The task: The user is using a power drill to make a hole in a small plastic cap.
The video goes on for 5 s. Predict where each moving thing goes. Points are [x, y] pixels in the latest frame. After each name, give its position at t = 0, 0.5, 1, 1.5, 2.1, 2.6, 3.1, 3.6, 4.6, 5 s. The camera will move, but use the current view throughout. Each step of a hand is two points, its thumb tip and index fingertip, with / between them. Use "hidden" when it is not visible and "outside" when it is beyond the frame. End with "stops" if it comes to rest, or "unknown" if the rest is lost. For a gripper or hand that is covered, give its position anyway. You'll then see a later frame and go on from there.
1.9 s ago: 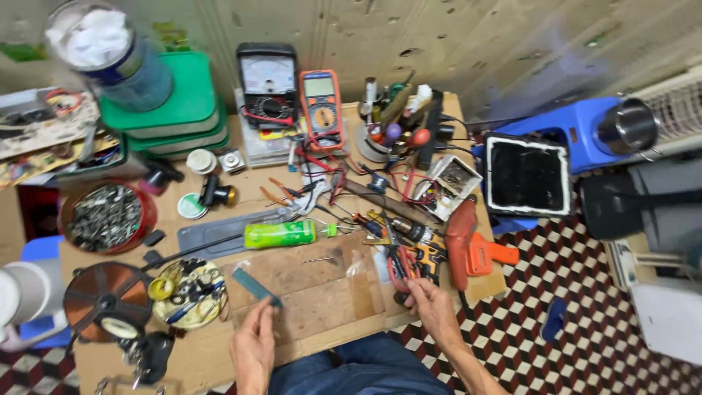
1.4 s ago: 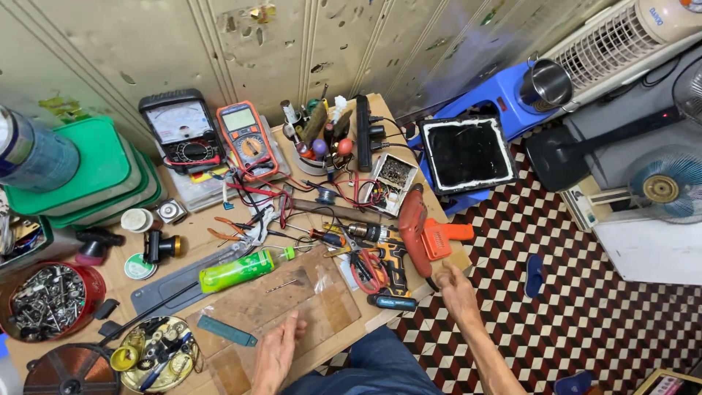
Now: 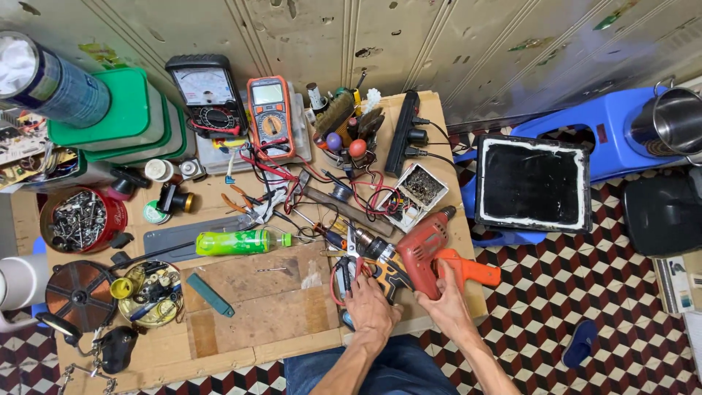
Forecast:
yellow and black cordless drill: [388, 267] [387, 298] [404, 301] [393, 304] [383, 272] [361, 280] [361, 280] [361, 280] [378, 275] [376, 284]
green plastic bottle: [238, 242] [238, 242] [238, 242] [237, 241] [223, 258] [213, 298] [195, 223] [187, 233] stops
small green bottle cap: [287, 239] [287, 239] [287, 239] [276, 239] [256, 238] [255, 288] [275, 282] [274, 287] [283, 316] [280, 317]
left hand: [401, 309]/[374, 283] [367, 343]/[353, 313] [375, 370]/[355, 329] [278, 251]/[286, 227] [256, 255]/[250, 231] [246, 308]/[242, 277] [234, 236]/[237, 219] [258, 306]/[274, 274] [289, 330]/[281, 306] [286, 324]/[276, 311]
right hand: [418, 296]/[443, 259] [419, 300]/[441, 264] [391, 350]/[402, 321] [373, 318]/[374, 309] [369, 292]/[371, 292] [252, 297]/[262, 279] [275, 291]/[281, 267] [283, 291]/[284, 279] [366, 294]/[373, 290] [365, 302]/[371, 298]

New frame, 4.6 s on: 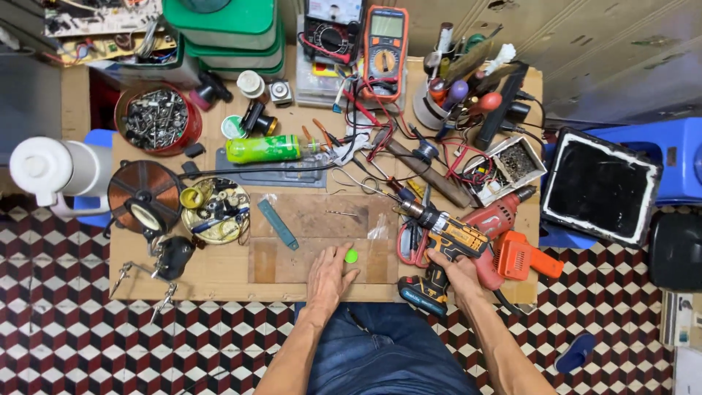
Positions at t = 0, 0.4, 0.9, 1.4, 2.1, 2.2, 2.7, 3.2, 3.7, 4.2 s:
yellow and black cordless drill: [455, 235] [474, 236] [451, 295] [399, 288] [393, 281] [394, 282] [369, 305] [359, 293] [400, 282] [427, 283]
right hand: [432, 253]/[435, 252] [449, 255]/[450, 253] [432, 318]/[438, 294] [392, 315]/[395, 294] [386, 309]/[389, 286] [387, 310]/[392, 289] [383, 329]/[385, 289] [379, 319]/[379, 279] [395, 309]/[397, 287] [413, 306]/[415, 283]

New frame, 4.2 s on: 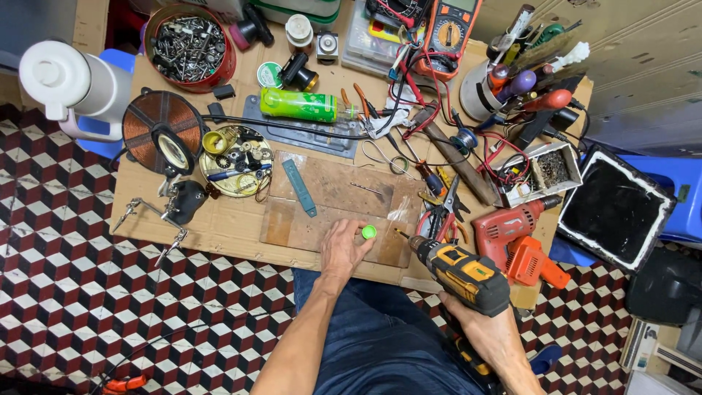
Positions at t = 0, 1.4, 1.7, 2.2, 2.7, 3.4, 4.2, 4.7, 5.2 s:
yellow and black cordless drill: [466, 276] [423, 261] [432, 256] [419, 261] [412, 267] [400, 263] [401, 261] [424, 265] [444, 270]
left hand: [371, 239]/[364, 228] [369, 242]/[363, 226] [370, 240]/[363, 225] [370, 235]/[364, 218] [429, 253]/[431, 251] [404, 247]/[410, 249] [401, 243]/[408, 246] [362, 252]/[352, 222] [371, 240]/[366, 224]
right hand: [439, 296]/[444, 273] [413, 286]/[416, 269] [413, 278]/[413, 259] [409, 281]/[414, 271] [419, 291]/[425, 277] [407, 289]/[418, 275] [409, 287]/[419, 272] [412, 291]/[416, 270] [420, 290]/[420, 271]

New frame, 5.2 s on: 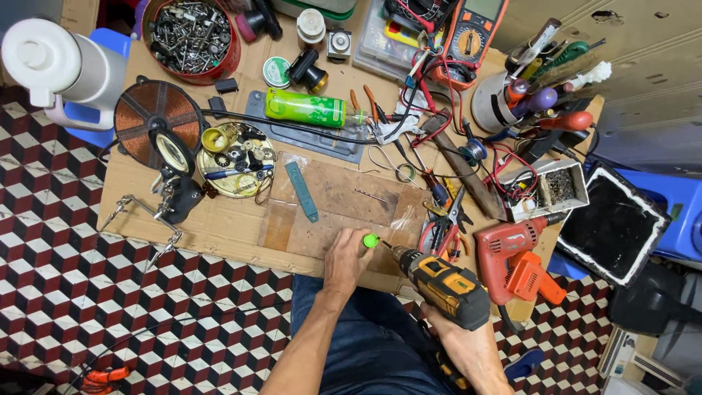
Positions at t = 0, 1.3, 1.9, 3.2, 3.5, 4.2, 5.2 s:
yellow and black cordless drill: [448, 289] [474, 292] [486, 305] [463, 311] [438, 307] [425, 310] [421, 317]
small green bottle cap: [371, 240] [371, 215] [376, 211] [364, 204] [358, 201] [354, 201] [352, 198]
left hand: [372, 247]/[368, 232] [376, 223]/[372, 202] [379, 221]/[376, 192] [355, 190]/[374, 190] [348, 185]/[368, 191] [343, 185]/[363, 193] [342, 185]/[361, 192]
right hand: [422, 307]/[423, 288] [439, 311]/[443, 310] [450, 323]/[455, 307] [428, 334]/[434, 311] [414, 335]/[424, 308] [409, 341]/[424, 305] [412, 338]/[435, 275]

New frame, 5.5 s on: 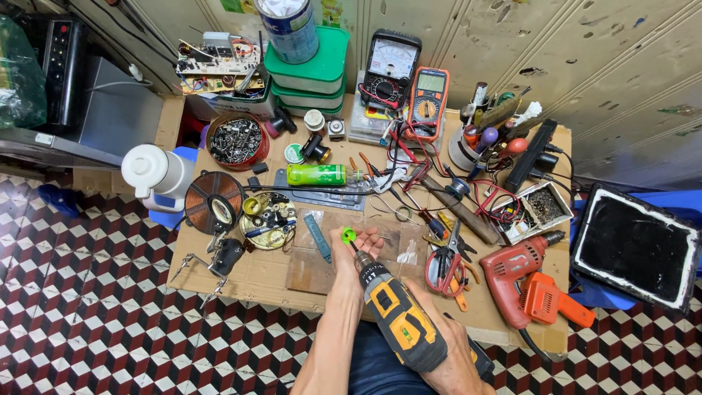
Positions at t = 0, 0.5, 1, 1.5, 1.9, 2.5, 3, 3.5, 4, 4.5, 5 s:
yellow and black cordless drill: [400, 318] [400, 315] [416, 304] [397, 322] [421, 300] [402, 306] [417, 300] [444, 283] [486, 284] [493, 290] [502, 294]
small green bottle cap: [349, 236] [348, 235] [348, 232] [349, 232] [347, 230] [339, 238] [334, 250] [340, 259] [326, 255] [315, 249] [331, 244]
left hand: [341, 227]/[357, 232] [341, 226]/[358, 232] [340, 224]/[358, 229] [342, 223]/[359, 230] [339, 222]/[357, 228] [331, 228]/[347, 235] [324, 241]/[342, 247] [328, 253]/[345, 249] [338, 262]/[314, 241] [301, 249]/[313, 249] [313, 243]/[332, 244]
right hand: [400, 339]/[409, 276] [396, 333]/[407, 275] [400, 331]/[408, 300] [395, 337]/[407, 278] [405, 319]/[406, 284] [394, 325]/[399, 282] [394, 322]/[393, 303] [419, 307]/[416, 293] [464, 300]/[453, 281] [471, 306]/[458, 284] [484, 306]/[464, 286]

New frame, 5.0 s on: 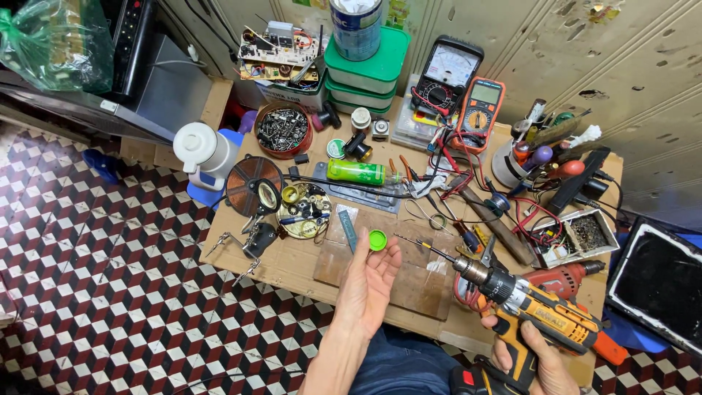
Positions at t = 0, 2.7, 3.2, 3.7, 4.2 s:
yellow and black cordless drill: [545, 314] hidden hidden [490, 338] [497, 347]
small green bottle cap: [377, 239] [392, 268] stops
thin metal screw: hidden hidden hidden [335, 162] [389, 210]
left hand: [362, 235]/[379, 239] [279, 144]/[279, 142] [275, 142]/[270, 147] [329, 165]/[338, 159] [386, 211]/[393, 216]

